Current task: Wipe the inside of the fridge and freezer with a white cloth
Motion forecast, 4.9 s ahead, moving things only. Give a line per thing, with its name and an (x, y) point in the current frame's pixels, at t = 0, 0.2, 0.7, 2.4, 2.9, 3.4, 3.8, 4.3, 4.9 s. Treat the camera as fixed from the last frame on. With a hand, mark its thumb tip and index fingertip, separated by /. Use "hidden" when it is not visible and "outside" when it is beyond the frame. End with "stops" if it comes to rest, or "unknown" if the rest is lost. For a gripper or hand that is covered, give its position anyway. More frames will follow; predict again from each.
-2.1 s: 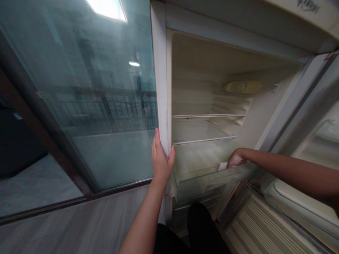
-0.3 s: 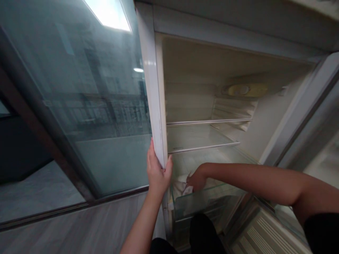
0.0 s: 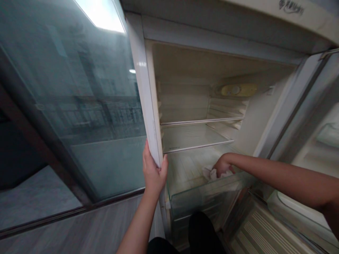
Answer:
white cloth: (214, 174) (228, 176) (173, 163) hidden (200, 176) (173, 196) (205, 170) (215, 172) (212, 160)
right hand: (223, 180)/(220, 178) (231, 184)/(230, 183) (174, 167)/(171, 169) unknown

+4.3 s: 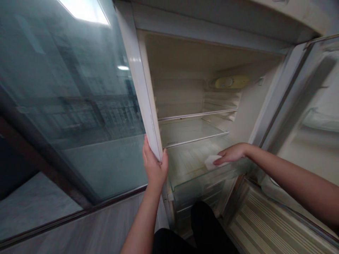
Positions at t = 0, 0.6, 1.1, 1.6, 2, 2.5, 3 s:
white cloth: (213, 162) (209, 152) (212, 144) (221, 157) (208, 177) (249, 220) (220, 191)
right hand: (214, 167)/(214, 171) (213, 154)/(210, 154) (215, 147)/(212, 147) (208, 157)/(210, 154) (216, 180)/(209, 178) (256, 223)/(247, 215) (223, 194)/(223, 174)

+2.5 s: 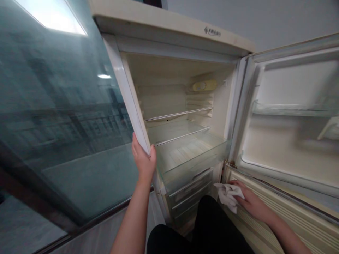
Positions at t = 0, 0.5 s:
white cloth: (228, 195) (202, 175)
right hand: (233, 195)/(227, 192) (205, 176)/(204, 160)

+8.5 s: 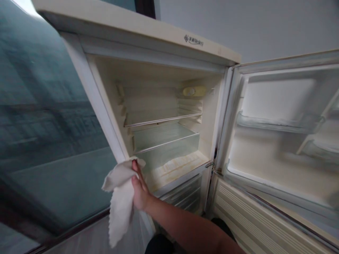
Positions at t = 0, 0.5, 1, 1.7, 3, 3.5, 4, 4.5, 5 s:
white cloth: (122, 194) (114, 94) (195, 93) (208, 132) (205, 201) (227, 156) (247, 112) (248, 130) (248, 128)
right hand: (131, 179)/(132, 164) (126, 78)/(105, 84) (207, 78)/(213, 74) (201, 134)/(201, 127) (216, 186)/(204, 178) unknown

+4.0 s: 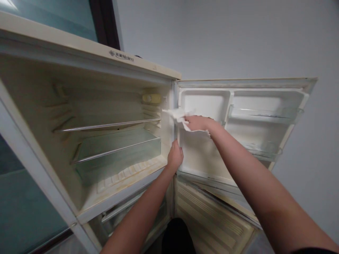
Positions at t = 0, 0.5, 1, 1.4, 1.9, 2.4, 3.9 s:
white cloth: (183, 119) (187, 134) (186, 133) (192, 134) (197, 133) (185, 134) (188, 123)
right hand: (178, 122)/(183, 116) (177, 129)/(183, 124) (178, 130)/(184, 125) (186, 128)/(189, 128) (191, 133)/(194, 127) (179, 131)/(183, 126) (177, 119)/(177, 120)

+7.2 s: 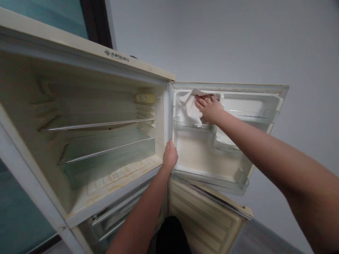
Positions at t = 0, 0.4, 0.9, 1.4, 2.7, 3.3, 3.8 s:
white cloth: (195, 107) (197, 119) (189, 121) (222, 117) (217, 111) (240, 108) (237, 108)
right hand: (199, 113)/(195, 102) (202, 122)/(202, 120) (195, 120)/(196, 125) (229, 116)/(222, 106) (219, 104)/(223, 110) (237, 108)/(235, 114) (233, 107)/(239, 114)

